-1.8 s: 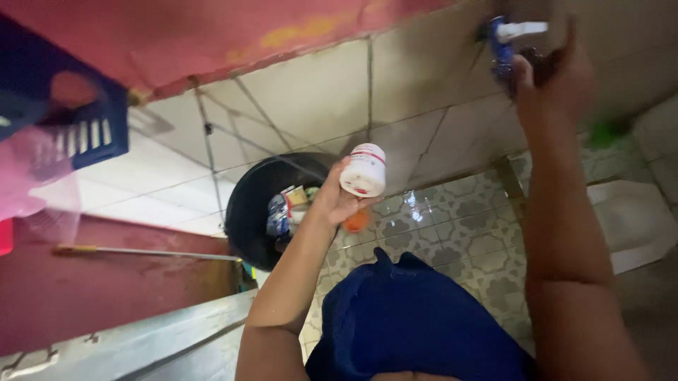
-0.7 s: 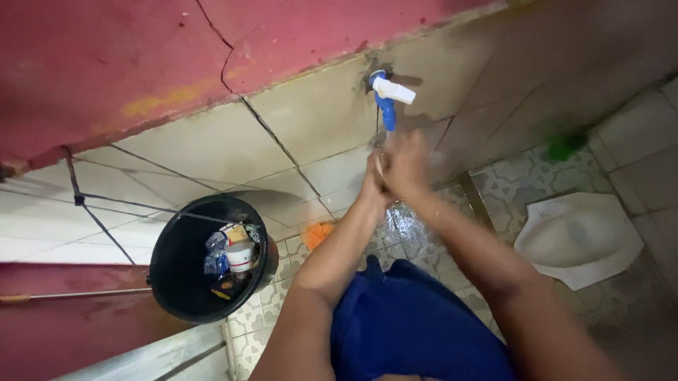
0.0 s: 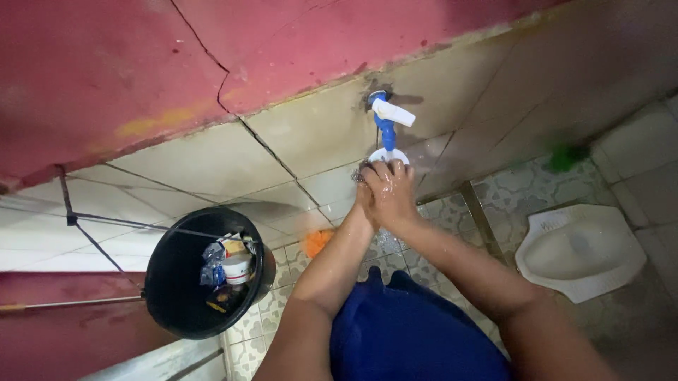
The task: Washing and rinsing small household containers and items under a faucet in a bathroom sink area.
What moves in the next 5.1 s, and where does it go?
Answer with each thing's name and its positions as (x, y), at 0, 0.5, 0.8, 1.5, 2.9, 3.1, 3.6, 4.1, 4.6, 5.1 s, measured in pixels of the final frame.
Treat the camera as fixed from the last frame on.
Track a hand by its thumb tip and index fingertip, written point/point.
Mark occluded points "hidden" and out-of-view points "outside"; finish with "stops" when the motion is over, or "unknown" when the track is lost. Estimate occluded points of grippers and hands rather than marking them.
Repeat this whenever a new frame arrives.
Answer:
white plastic jar with red stripe and red-stained end: (388, 161) (398, 162) (391, 157) (386, 177) (376, 191) (383, 185) (375, 159) (381, 168) (375, 158) (378, 162)
steel wool scrubber: (363, 171) (381, 172) (373, 167) (402, 156) (390, 176) (405, 157) (389, 171) (408, 146) (376, 175) (404, 149)
left hand: (379, 162)/(396, 160) (375, 152)/(393, 152) (377, 155)/(395, 153) (373, 161)/(392, 159) (371, 165)/(386, 165) (366, 166)/(384, 168) (365, 154)/(388, 158) (364, 162)/(387, 158) (363, 162)/(382, 158) (366, 162)/(390, 161)
right hand: (373, 183)/(366, 168) (389, 175)/(390, 163) (380, 177)/(378, 167) (392, 177)/(394, 154) (392, 177)/(391, 159) (393, 159)/(399, 145) (381, 178)/(387, 159) (393, 147)/(398, 138) (371, 189)/(372, 168) (389, 153)/(393, 139)

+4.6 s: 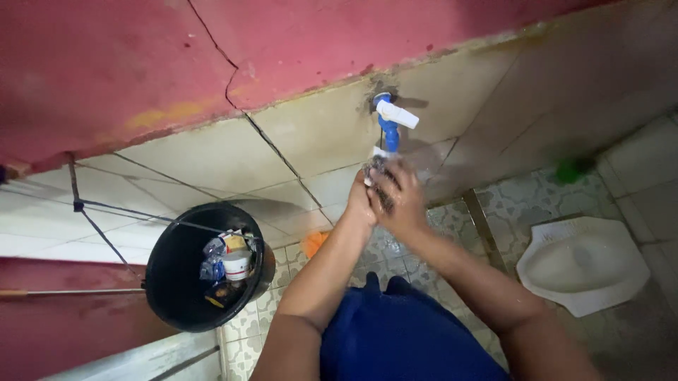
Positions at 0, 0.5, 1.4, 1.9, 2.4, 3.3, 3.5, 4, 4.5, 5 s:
white plastic jar with red stripe and red-stained end: (378, 164) (381, 169) (385, 170) (392, 172) (381, 171) (225, 243) (157, 291) outside outside outside
steel wool scrubber: (380, 180) (409, 156) (417, 158) (436, 132) (436, 128) (253, 233) (179, 272) (61, 317) (71, 301) (74, 300)
white faucet handle: (397, 114) (397, 114) (397, 114) (404, 122) (417, 106) hidden hidden hidden hidden hidden
left hand: (366, 168)/(385, 164) (370, 168)/(393, 168) (371, 166)/(392, 163) (376, 166)/(396, 167) (372, 177)/(382, 167) (221, 262)/(215, 232) (182, 317)/(152, 277) outside outside outside
right hand: (375, 194)/(377, 174) (393, 159)/(398, 146) (398, 159)/(409, 152) (418, 139)/(431, 119) (432, 125)/(442, 123) (238, 236)/(237, 221) (167, 281)/(164, 266) (54, 323)/(48, 312) (64, 306)/(60, 294) (66, 306)/(62, 294)

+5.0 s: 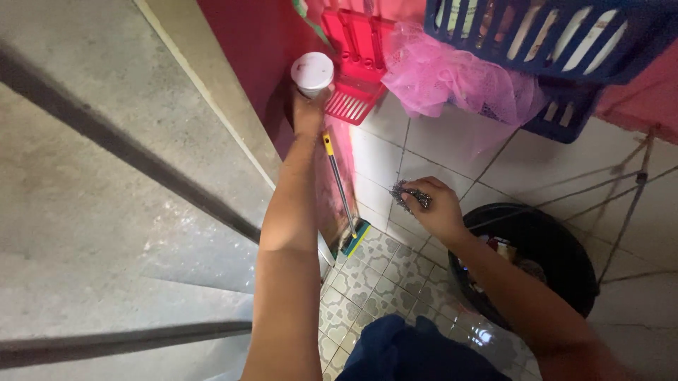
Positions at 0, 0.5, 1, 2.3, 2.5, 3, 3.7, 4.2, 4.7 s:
steel wool scrubber: (410, 196) (415, 199) (454, 211) (570, 277) (571, 278) (561, 276) (552, 276) (552, 278) (529, 260)
left hand: (332, 85)/(307, 72) (332, 90)/(283, 77) (364, 142)/(322, 122) (479, 275)/(478, 240) (465, 259)/(458, 250) (468, 266)/(462, 260) (466, 267)/(462, 268) (476, 275)/(474, 256) (474, 240)/(465, 236)
right hand: (403, 195)/(406, 185) (410, 199)/(411, 189) (447, 212)/(447, 200) (565, 276)/(568, 268) (566, 276)/(567, 268) (555, 275)/(557, 267) (545, 276)/(548, 268) (544, 279)/(549, 269) (521, 259)/(522, 247)

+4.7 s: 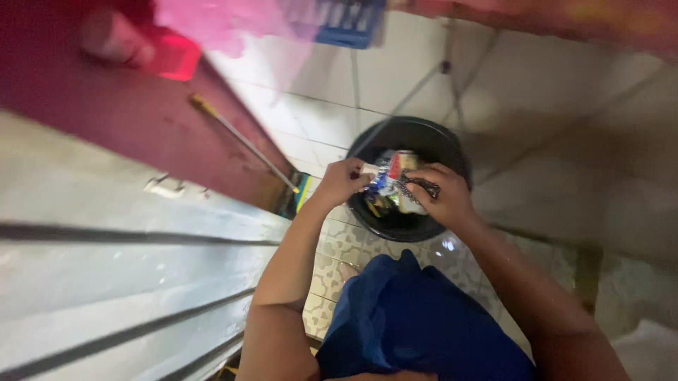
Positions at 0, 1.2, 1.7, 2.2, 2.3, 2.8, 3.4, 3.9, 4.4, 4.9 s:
white plastic jar with red stripe: (413, 201) (413, 201) (413, 201) (400, 201) (400, 202) (402, 189) (471, 187) (548, 206) (586, 204) (568, 208)
steel wool scrubber: (416, 187) (348, 187) (384, 174) (434, 177) (446, 179) (468, 182) (645, 183) outside outside (636, 198)
small white soap piece: (369, 168) (188, 65) (168, 65) (168, 65) (168, 65) (168, 65) (168, 65) hidden hidden hidden
left hand: (373, 179)/(366, 176) (187, 75)/(185, 66) (290, 135)/(290, 124) (399, 207)/(394, 186) (406, 207)/(392, 186) (413, 193)/(401, 175) (488, 208)/(479, 158) (570, 214)/(557, 186) (587, 180)/(603, 193) (573, 189)/(594, 194)
right hand: (408, 188)/(409, 176) (340, 188)/(339, 175) (374, 175)/(374, 164) (431, 176)/(433, 167) (440, 178)/(444, 169) (465, 183)/(468, 175) (650, 177)/outside outside outside (621, 192)/(631, 189)

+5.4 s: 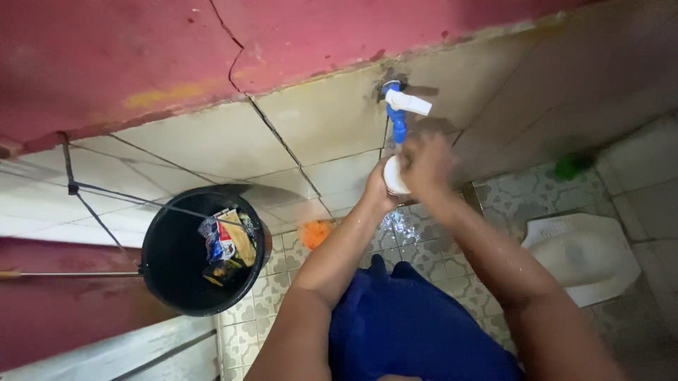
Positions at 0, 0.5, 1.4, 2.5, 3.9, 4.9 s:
white plastic jar with red stripe: (396, 176) (390, 169) (396, 167) (404, 169) (388, 172) (377, 167)
steel wool scrubber: (409, 153) (412, 155) (419, 158) (433, 158) (409, 157) (415, 175)
left hand: (388, 152)/(406, 151) (382, 154)/(403, 159) (386, 148)/(403, 152) (389, 147)/(396, 144) (374, 156)/(392, 158) (358, 146)/(381, 144)
right hand: (397, 160)/(401, 147) (400, 167)/(404, 157) (412, 160)/(415, 138) (415, 162)/(436, 144) (394, 156)/(402, 143) (402, 175)/(406, 165)

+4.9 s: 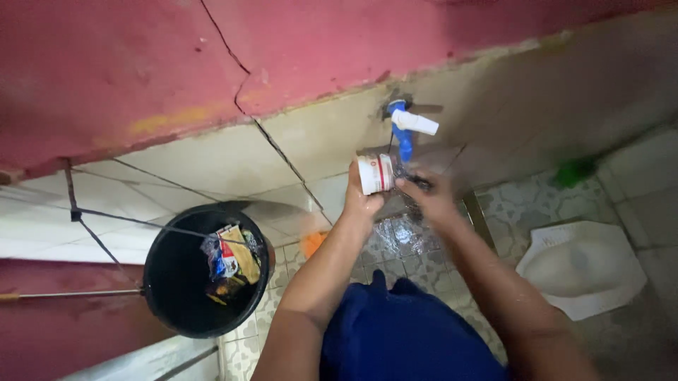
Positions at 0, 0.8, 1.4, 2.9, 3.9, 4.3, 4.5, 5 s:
white plastic jar with red stripe: (375, 174) (393, 189) (405, 183) (113, 329) outside outside outside outside
steel wool scrubber: (413, 181) (412, 165) (436, 151) (180, 283) (66, 324) (81, 310) (90, 309) (120, 283)
left hand: (355, 154)/(378, 151) (388, 165)/(385, 168) (396, 161)/(402, 158) (172, 309)/(143, 283) outside outside outside (13, 297)/outside
right hand: (400, 181)/(404, 171) (401, 165)/(406, 156) (425, 156)/(430, 147) (171, 295)/(162, 277) (57, 336)/(53, 319) (73, 321)/(69, 306) (81, 320)/(78, 304) (112, 291)/(103, 276)

